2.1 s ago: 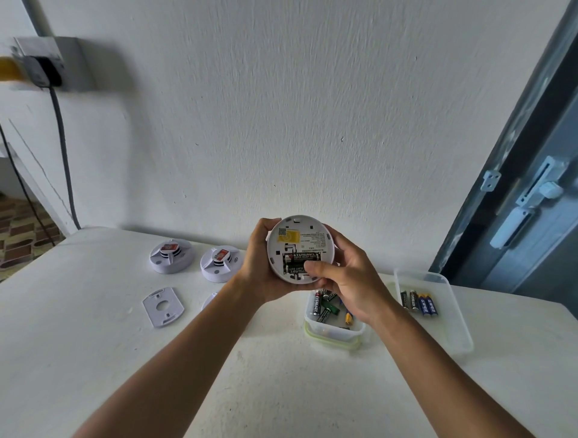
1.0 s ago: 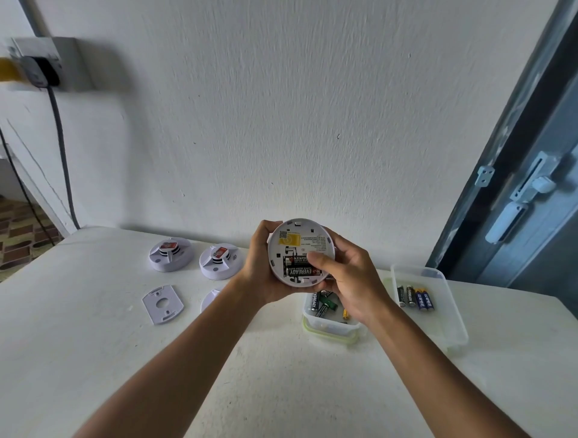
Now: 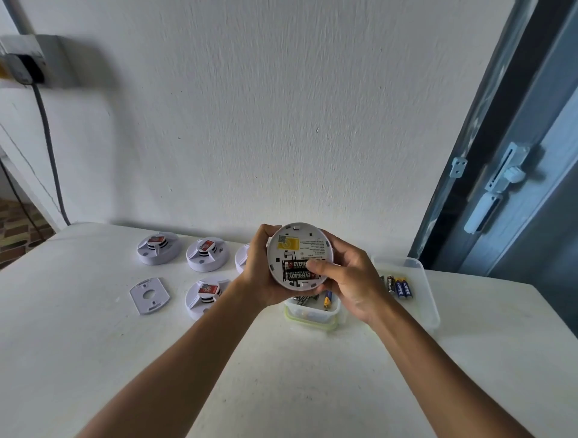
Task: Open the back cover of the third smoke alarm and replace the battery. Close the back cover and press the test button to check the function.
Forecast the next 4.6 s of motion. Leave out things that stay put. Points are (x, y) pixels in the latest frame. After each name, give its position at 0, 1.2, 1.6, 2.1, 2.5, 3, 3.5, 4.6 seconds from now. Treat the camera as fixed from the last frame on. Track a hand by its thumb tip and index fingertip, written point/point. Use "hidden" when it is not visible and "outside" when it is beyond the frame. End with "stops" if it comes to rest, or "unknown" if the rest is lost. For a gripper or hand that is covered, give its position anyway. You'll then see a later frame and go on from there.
white round smoke alarm: (300, 256) (84, 289) (72, 290) (64, 294) (62, 295) (63, 296) (64, 296) (125, 305)
white plastic back cover: (149, 295) (138, 300) (133, 289) (76, 288) (71, 289) (68, 291) (69, 291) hidden
left hand: (282, 233)/(317, 242) (48, 273)/(106, 273) (42, 277)/(104, 274) (41, 276)/(96, 270) (36, 278)/(93, 273) (36, 281)/(96, 276) (39, 281)/(98, 276) (96, 309)/(100, 297)
right hand: (305, 267)/(304, 235) (147, 296)/(151, 281) (140, 303)/(154, 277) (73, 296)/(104, 259) (63, 300)/(98, 278) (60, 301)/(93, 280) (62, 297)/(98, 284) (118, 327)/(138, 285)

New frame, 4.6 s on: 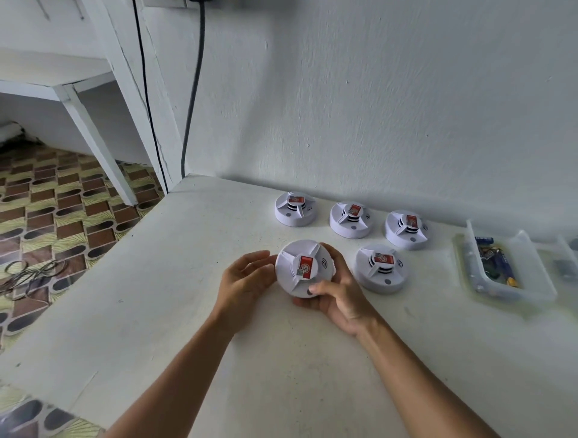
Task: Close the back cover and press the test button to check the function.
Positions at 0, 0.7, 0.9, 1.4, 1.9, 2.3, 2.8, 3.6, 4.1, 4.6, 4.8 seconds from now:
left hand: (275, 270)/(270, 257) (282, 277)/(282, 267) stops
right hand: (308, 291)/(308, 249) (304, 299)/(310, 254) (304, 298)/(309, 254) (305, 295)/(312, 252) (309, 293)/(310, 252) (304, 296)/(311, 253) (305, 298)/(310, 254) (306, 297)/(310, 253) (307, 294)/(310, 253) (327, 261)/(307, 252) (323, 264)/(307, 253)

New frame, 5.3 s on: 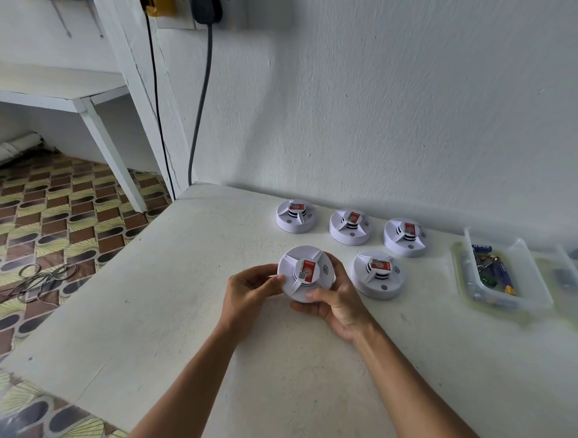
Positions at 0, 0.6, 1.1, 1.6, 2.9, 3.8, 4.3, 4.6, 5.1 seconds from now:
right hand: (304, 297)/(309, 256) (303, 298)/(309, 256) (302, 298)/(308, 256) (345, 255)/(312, 253) (303, 299)/(309, 257) (304, 298)/(309, 257) (346, 256)/(311, 253) stops

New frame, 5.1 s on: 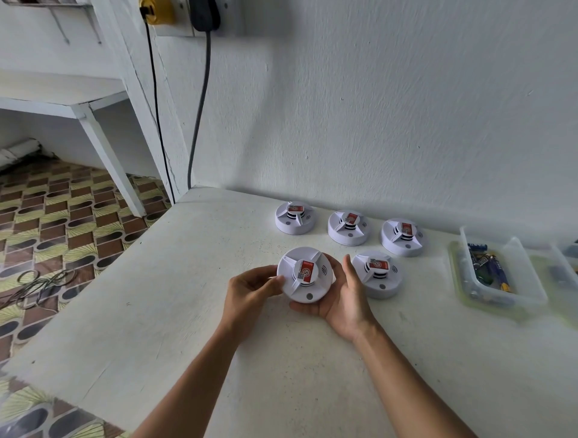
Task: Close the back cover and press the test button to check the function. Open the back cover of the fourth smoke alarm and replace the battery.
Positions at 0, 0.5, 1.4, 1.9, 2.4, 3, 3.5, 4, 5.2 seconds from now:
white round smoke alarm: (305, 275) (305, 274) (306, 274) (306, 275) (306, 275) (305, 275) (304, 271) (314, 250) (310, 255)
white round smoke alarm: (294, 217) (294, 217) (294, 217) (294, 217) (294, 217) (294, 217) (294, 217) (294, 217) (303, 208)
left hand: (282, 278)/(283, 268) (281, 279)/(283, 269) (283, 278)/(284, 269) (285, 278)/(284, 269) (282, 279)/(284, 271) (282, 279)/(284, 270) (322, 302)/(306, 251) (325, 272)/(313, 234) (315, 225)/(301, 204)
right hand: (343, 256)/(313, 254) (340, 256)/(311, 254) (337, 256)/(307, 257) (333, 258)/(304, 258) (330, 259)/(302, 260) (330, 259)/(302, 259) (326, 256)/(296, 257) (358, 262)/(367, 237) (332, 228)/(341, 209)

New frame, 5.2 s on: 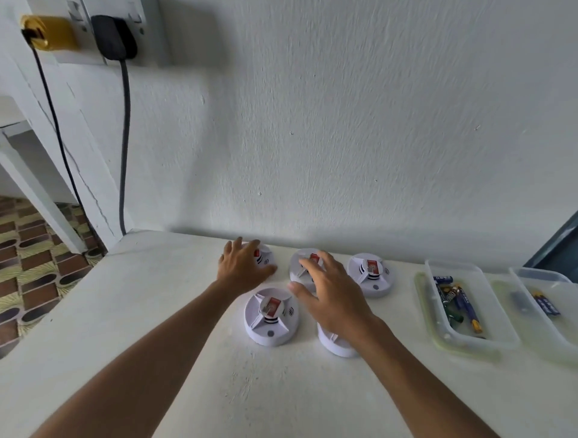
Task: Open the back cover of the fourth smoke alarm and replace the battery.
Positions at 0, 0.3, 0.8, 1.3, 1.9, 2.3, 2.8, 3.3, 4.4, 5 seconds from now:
white round smoke alarm: (257, 257) (260, 240) (251, 252) (246, 271) (197, 254) (190, 257) (436, 244) outside outside outside
white plastic back cover: hidden hidden (261, 249) (259, 262) (266, 245) (243, 266) stops
red AA battery: hidden hidden hidden hidden (217, 260) (210, 263) (412, 250) outside (573, 330) (573, 330)
red AA battery: hidden hidden hidden hidden (214, 253) (205, 257) (399, 244) (574, 274) (557, 281) (570, 278)
left hand: (275, 267)/(258, 243) (266, 227)/(267, 232) (241, 224)/(276, 236) (243, 238)/(276, 257) (187, 236)/(218, 241) (174, 241)/(208, 241) (379, 219)/(407, 226) (557, 239)/outside (543, 257)/(566, 266) (543, 251)/(571, 266)
right hand: (291, 279)/(300, 253) (290, 253)/(292, 236) (250, 266)/(268, 232) (247, 279)/(260, 240) (270, 243)/(273, 232) (249, 252)/(243, 243) (409, 243)/(407, 238) (577, 272)/outside (560, 290)/(549, 266) outside/(557, 268)

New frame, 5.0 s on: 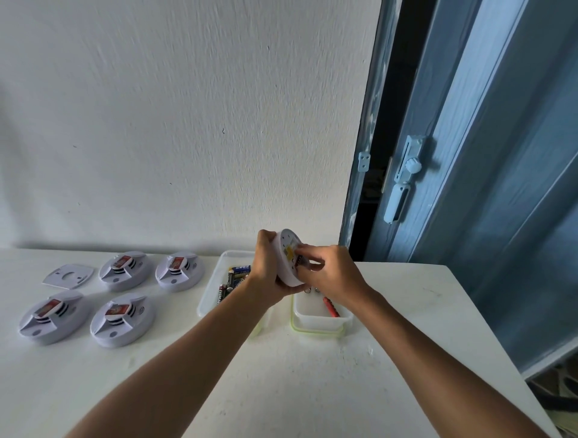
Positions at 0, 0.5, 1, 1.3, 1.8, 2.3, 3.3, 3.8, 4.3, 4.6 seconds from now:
white round smoke alarm: (288, 257) (282, 264) (237, 263) (194, 256) (181, 267) (180, 261) (187, 251) (179, 251) (179, 257) (181, 252)
red AA battery: (299, 260) (311, 262) (315, 289) (317, 302) stops
black AA battery: hidden hidden hidden hidden (224, 307) (224, 274) (200, 261) (191, 259) (192, 263) (190, 255)
black AA battery: hidden hidden hidden (222, 299) (222, 299) (222, 299) (222, 299) (223, 294) (202, 249) (189, 250)
left hand: (280, 238)/(304, 250) (271, 243)/(296, 251) (225, 242)/(250, 245) (179, 237)/(207, 239) (165, 248)/(192, 250) (163, 241)/(192, 244) (169, 233)/(200, 232) (163, 234)/(192, 235) (162, 240)/(191, 241) (166, 234)/(199, 240)
right hand: (296, 267)/(289, 252) (310, 257)/(306, 256) (310, 277)/(307, 282) (246, 280)/(234, 286) (239, 302)/(238, 302) (230, 279)/(211, 265) (213, 262)/(207, 248) (222, 298)/(229, 285) (202, 253)/(210, 250) (184, 267)/(183, 260)

